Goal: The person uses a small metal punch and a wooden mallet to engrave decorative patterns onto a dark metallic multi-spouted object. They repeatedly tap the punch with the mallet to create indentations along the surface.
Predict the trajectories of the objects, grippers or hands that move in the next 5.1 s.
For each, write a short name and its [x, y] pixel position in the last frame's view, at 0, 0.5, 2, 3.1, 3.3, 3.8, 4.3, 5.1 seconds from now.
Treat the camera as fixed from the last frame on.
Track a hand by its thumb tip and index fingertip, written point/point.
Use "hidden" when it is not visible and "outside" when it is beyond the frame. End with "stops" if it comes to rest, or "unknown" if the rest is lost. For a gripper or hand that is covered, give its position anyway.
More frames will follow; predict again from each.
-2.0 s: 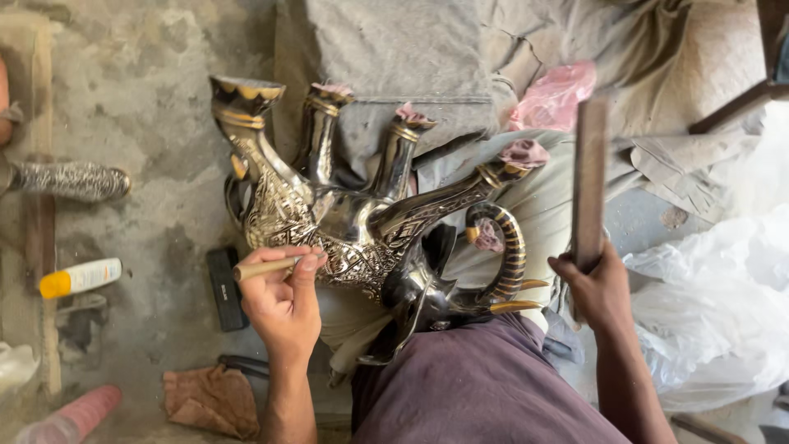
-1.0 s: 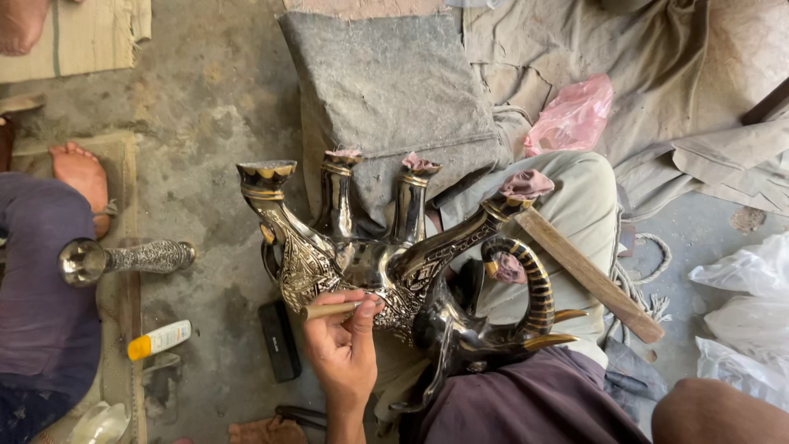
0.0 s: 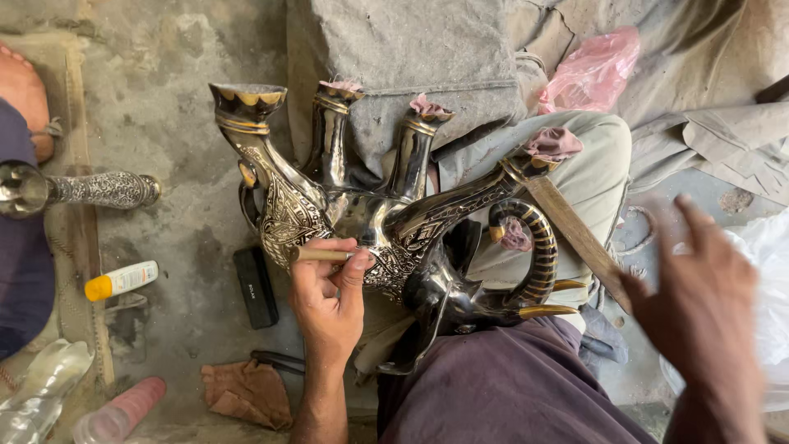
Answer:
wooden stick mallet: [582, 243] [585, 245] [632, 219] [656, 220] [663, 211] [612, 239] [622, 233] [692, 231]
small metal punch: [327, 255] [410, 200] [498, 215] [505, 216] [506, 215] [501, 219] [514, 221] [509, 221]
left hand: [361, 255]/[341, 246] [435, 218]/[419, 197] [487, 234]/[500, 201] [481, 231]/[503, 203] [481, 233]/[500, 204] [476, 235]/[502, 207] [478, 234]/[505, 209] [472, 232]/[498, 207]
right hand: [631, 300]/[639, 250] [570, 260]/[598, 234] [613, 218]/[617, 192] [596, 228]/[643, 183] [598, 225]/[623, 207] [601, 243]/[619, 190] [572, 241]/[602, 207] [584, 253]/[643, 201]

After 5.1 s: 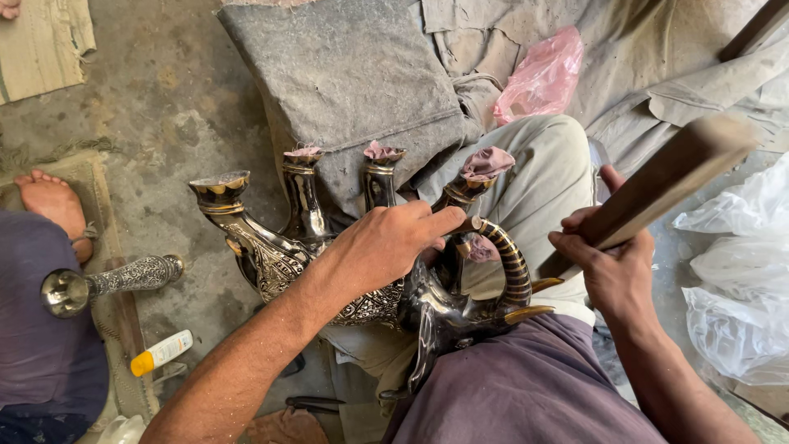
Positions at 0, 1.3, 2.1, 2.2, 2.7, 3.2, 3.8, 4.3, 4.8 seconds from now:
wooden stick mallet: [644, 197] [628, 224] [585, 199] [587, 197] [585, 186] [546, 202] [637, 181] [550, 206] [597, 167]
small metal punch: [470, 226] [475, 232] [445, 223] [443, 224] [436, 221] [443, 221] [453, 223] [448, 230] [426, 213]
left hand: [441, 243]/[456, 216] [441, 241]/[468, 221] [429, 244]/[438, 213] [429, 245]/[435, 216] [425, 240]/[430, 214] [417, 236]/[433, 209] [426, 241]/[441, 215] [427, 245]/[437, 216] [430, 233]/[424, 200]
right hand: [559, 240]/[604, 177] [559, 245]/[608, 194] [558, 210]/[560, 209] [555, 206]/[581, 196] [575, 204]/[592, 195] [561, 213]/[558, 193] [558, 211]/[576, 206] [566, 223]/[568, 207] [580, 196]/[613, 186]

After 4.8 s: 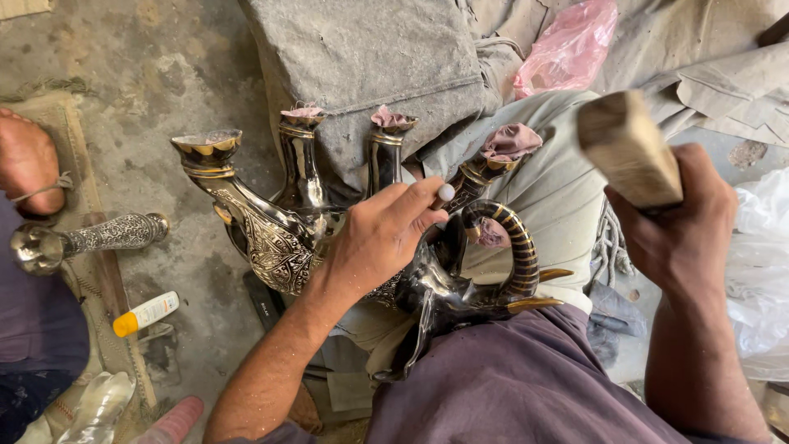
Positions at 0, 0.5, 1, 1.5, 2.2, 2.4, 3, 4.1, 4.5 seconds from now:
wooden stick mallet: [632, 154] [647, 108] [580, 149] [601, 181] [680, 143] [605, 182] [661, 113] [530, 156] [508, 146]
small metal punch: [443, 195] [443, 190] [440, 187] [442, 196] [454, 198] [451, 197] [418, 206] [430, 205] [442, 203]
left hand: [445, 217]/[443, 182] [443, 210]/[442, 178] [440, 206]/[436, 170] [445, 211]/[443, 177] [444, 223]/[447, 185] [445, 220]/[443, 185] [431, 222]/[418, 187] [438, 232]/[432, 195] [434, 230]/[436, 196]
right hand: [609, 185]/[648, 176] [579, 159]/[600, 150] [584, 164]/[598, 153] [624, 182]/[626, 173] [608, 195]/[626, 179] [596, 201]/[622, 191] [573, 249]/[640, 146] [529, 253]/[571, 220] [523, 248]/[559, 211]

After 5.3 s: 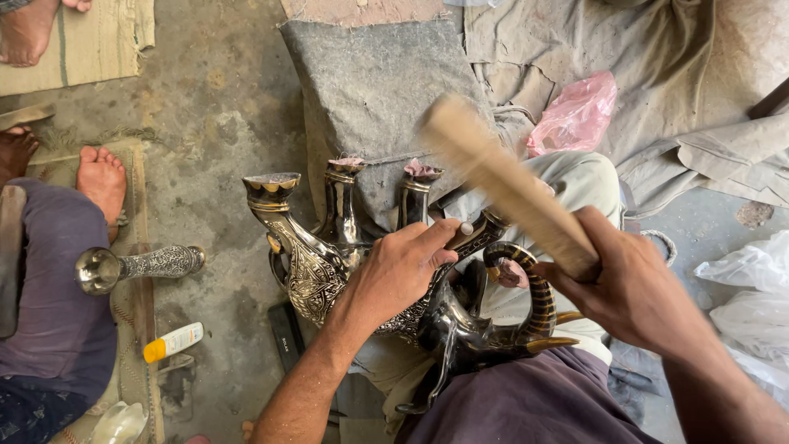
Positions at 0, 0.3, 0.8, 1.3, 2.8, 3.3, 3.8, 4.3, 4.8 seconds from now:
wooden stick mallet: [515, 190] [493, 219] [541, 167] [500, 225] [705, 166] [515, 226] [582, 237] [589, 214] [553, 223]
small metal punch: [461, 233] [456, 241] [448, 231] [437, 240] [412, 288] [425, 277] [428, 300] [427, 299] [426, 306]
left hand: [448, 255]/[459, 225] [444, 251]/[462, 226] [448, 257]/[444, 227] [435, 259]/[432, 233] [437, 284]/[419, 274] [446, 282]/[432, 272] [442, 274]/[433, 269] [441, 280]/[425, 266] [438, 282]/[428, 272]
right hand: [539, 273]/[569, 242] [534, 277]/[555, 248] [536, 261]/[569, 238] [558, 278]/[575, 245] [660, 230]/[710, 172] [553, 248]/[543, 202] [561, 228]/[557, 216] [571, 212]/[559, 200] [567, 215]/[546, 191]

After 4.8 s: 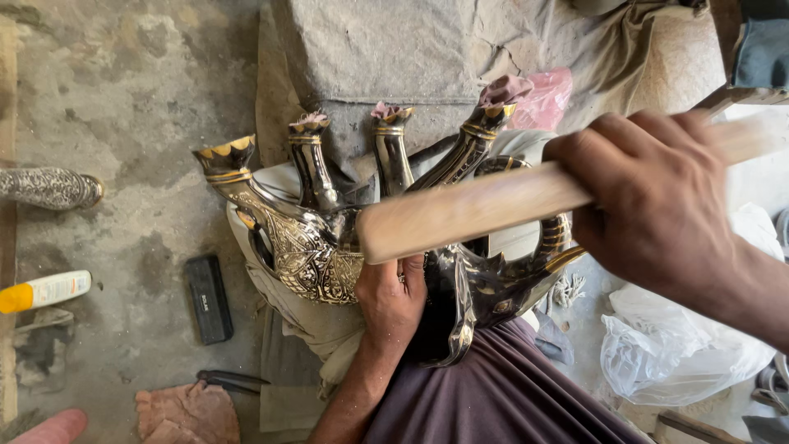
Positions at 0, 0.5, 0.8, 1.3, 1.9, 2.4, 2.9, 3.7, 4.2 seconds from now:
wooden stick mallet: [561, 187] [513, 203] [557, 196] [526, 205] [512, 222] [528, 220] [542, 211] [598, 210] [674, 195]
small metal punch: [401, 270] hidden hidden hidden hidden hidden hidden [411, 232] [466, 224]
left hand: [417, 246]/[407, 236] [419, 249]/[410, 241] [419, 253]/[407, 249] [418, 250]/[409, 242] [417, 275]/[408, 258] [420, 271]/[414, 256] [421, 268]/[411, 257] [427, 242]/[417, 218] [442, 238]/[469, 211]
right hand: [574, 182]/[563, 155] [574, 196]/[561, 165] [563, 178]/[544, 169] [553, 190]/[549, 166] [551, 206]/[520, 185] [534, 215]/[530, 185] [563, 197]/[539, 174] [641, 232]/[643, 190] [614, 258]/[670, 228]

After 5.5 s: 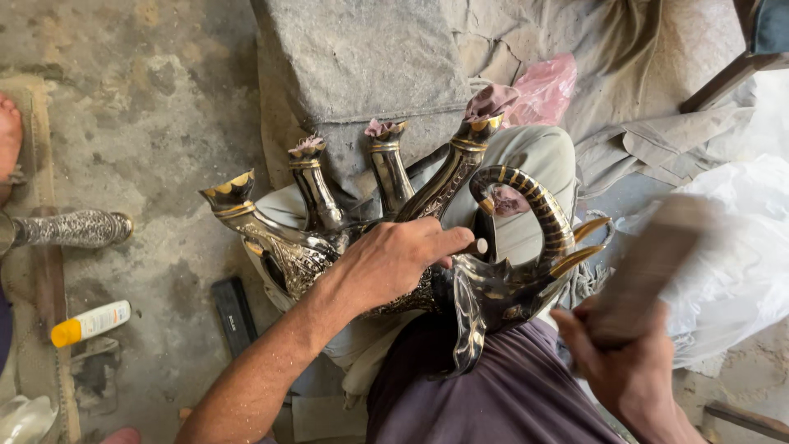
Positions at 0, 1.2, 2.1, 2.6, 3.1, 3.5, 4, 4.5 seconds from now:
wooden stick mallet: [647, 271] [705, 239] [652, 177] [536, 176] [518, 171] [533, 152] [511, 169] [498, 199]
small metal punch: [475, 248] [345, 219] [457, 182] [474, 179] [471, 176] [471, 176] [468, 183] [453, 190]
dark engraved metal elephant figurine: [404, 257] [404, 257] [422, 261] [421, 264] [424, 253] [431, 249] stops
left hand: [429, 243]/[471, 235] [362, 222]/[350, 212] [466, 201]/[467, 155] [467, 204]/[478, 165] [461, 198]/[472, 162] [457, 197]/[473, 164] [454, 209]/[463, 174] [462, 203]/[459, 177]
right hand: [561, 319]/[586, 306] [650, 253]/[690, 258] [599, 271]/[624, 245] [549, 273]/[583, 228] [542, 285]/[563, 227] [546, 270]/[573, 206] [552, 274]/[567, 213] [546, 287]/[555, 218]

